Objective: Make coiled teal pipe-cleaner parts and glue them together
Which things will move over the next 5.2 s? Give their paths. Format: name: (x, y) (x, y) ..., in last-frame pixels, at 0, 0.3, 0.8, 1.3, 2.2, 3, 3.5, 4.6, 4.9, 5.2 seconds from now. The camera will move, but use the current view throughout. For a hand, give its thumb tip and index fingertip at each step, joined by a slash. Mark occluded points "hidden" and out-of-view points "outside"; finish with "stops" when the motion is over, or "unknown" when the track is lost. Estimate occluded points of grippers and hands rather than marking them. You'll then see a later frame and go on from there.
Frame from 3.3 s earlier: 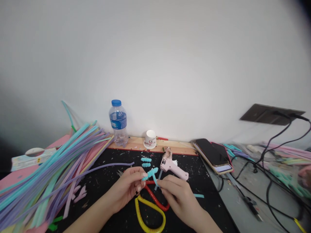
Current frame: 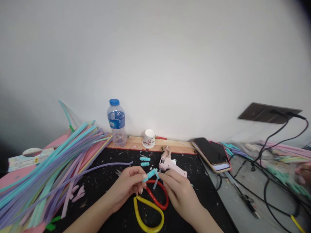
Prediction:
coiled teal pipe cleaner: (152, 173) (152, 171) (153, 200) (151, 214) (151, 179) (152, 190) (156, 188) (162, 203) (160, 192) (154, 178)
left hand: (149, 175)/(145, 180) (147, 175)/(145, 180) (148, 199)/(148, 200) (147, 210)/(148, 211) (157, 181)/(157, 181) (159, 195)/(162, 193) (157, 196)/(157, 195) (158, 204)/(155, 212) (157, 194)/(154, 195) (151, 181)/(149, 180)
right hand: (165, 182)/(155, 176) (165, 184)/(153, 178) (160, 199)/(153, 197) (157, 216)/(155, 216) (159, 183)/(157, 190) (161, 193)/(161, 198) (170, 189)/(166, 193) (162, 190)/(162, 192) (163, 184)/(162, 190) (164, 182)/(159, 188)

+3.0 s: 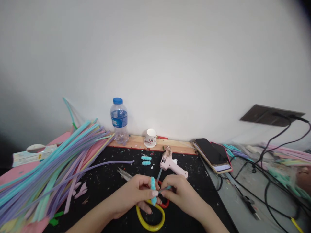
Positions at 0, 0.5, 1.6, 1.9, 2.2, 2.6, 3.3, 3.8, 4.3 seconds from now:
coiled teal pipe cleaner: (154, 189) (157, 187) (163, 201) (161, 191) (156, 177) (154, 182) (155, 179) (155, 180) (155, 183)
left hand: (160, 194)/(163, 192) (159, 195)/(159, 194) (159, 202)/(156, 210) (158, 193)/(155, 194) (152, 180)/(150, 179) (154, 182)/(152, 180) (154, 183)/(158, 180) (154, 183)/(155, 186) (155, 182)/(155, 194)
right hand: (162, 192)/(161, 197) (171, 188)/(168, 192) (163, 189)/(163, 191) (164, 183)/(163, 189) (165, 181)/(160, 187) (162, 180)/(158, 182) (163, 176)/(161, 182) (162, 177)/(160, 182) (161, 180)/(159, 184)

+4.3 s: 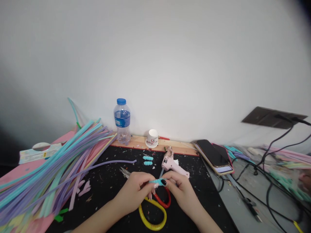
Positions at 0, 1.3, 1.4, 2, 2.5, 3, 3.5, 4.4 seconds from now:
left hand: (157, 182)/(157, 193) (158, 180)/(158, 186) (158, 181)/(159, 184) (158, 182)/(158, 188) (159, 180)/(159, 184) (156, 180)/(158, 176) (157, 182)/(158, 179) (156, 181)/(155, 184)

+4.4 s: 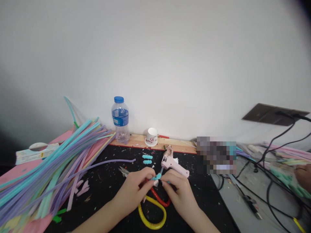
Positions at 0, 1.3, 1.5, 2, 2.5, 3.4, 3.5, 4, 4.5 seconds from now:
coiled teal pipe cleaner: (158, 177) (149, 162) (148, 161) (148, 160) (149, 163) (147, 161) (147, 160) (154, 168) (158, 177)
pink hot glue gun: (172, 164) (172, 164) (179, 158) (179, 162) (171, 169) (177, 163) (183, 158) (175, 161) (177, 164)
left hand: (156, 180)/(155, 183) (145, 166)/(150, 160) (145, 165)/(150, 159) (145, 165)/(149, 160) (147, 166)/(152, 162) (146, 165)/(150, 160) (147, 163)/(150, 161) (153, 171)/(158, 168) (155, 179)/(161, 180)
right hand: (164, 180)/(159, 186) (178, 172)/(177, 158) (181, 166)/(180, 156) (174, 169)/(172, 164) (169, 176)/(166, 176) (175, 169)/(174, 168) (180, 164)/(177, 159) (174, 172)/(175, 156) (168, 180)/(166, 188)

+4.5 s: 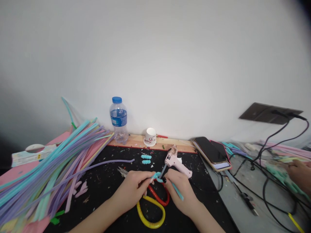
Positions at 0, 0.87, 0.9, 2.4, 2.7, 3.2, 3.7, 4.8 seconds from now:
coiled teal pipe cleaner: (157, 176) (161, 190) (161, 189) (154, 169) (153, 167) (159, 181) (163, 192) (163, 195)
left hand: (154, 179)/(160, 179) (158, 189)/(161, 199) (157, 190)/(161, 198) (152, 170)/(154, 166) (150, 169)/(153, 164) (155, 181)/(159, 187) (157, 193)/(158, 202) (162, 197)/(164, 201)

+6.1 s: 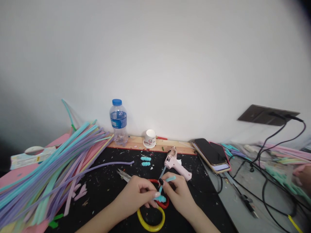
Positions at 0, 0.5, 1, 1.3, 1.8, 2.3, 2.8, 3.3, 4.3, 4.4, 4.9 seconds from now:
coiled teal pipe cleaner: (160, 198) (159, 192) (158, 185) (159, 185) (157, 182) (157, 179) (156, 181) (155, 185) (153, 186) stops
left hand: (161, 193)/(161, 200) (158, 188)/(158, 198) (154, 182)/(159, 188) (154, 183)/(159, 188) (152, 183)/(158, 174) (152, 179)/(156, 172) (157, 179)/(156, 190) (156, 184)/(152, 197) stops
right hand: (163, 181)/(162, 188) (162, 184)/(158, 188) (164, 181)/(158, 183) (164, 180)/(159, 183) (162, 178)/(158, 179) (164, 177)/(160, 177) (164, 181)/(158, 181) (162, 186)/(154, 183) (161, 187)/(152, 185) stops

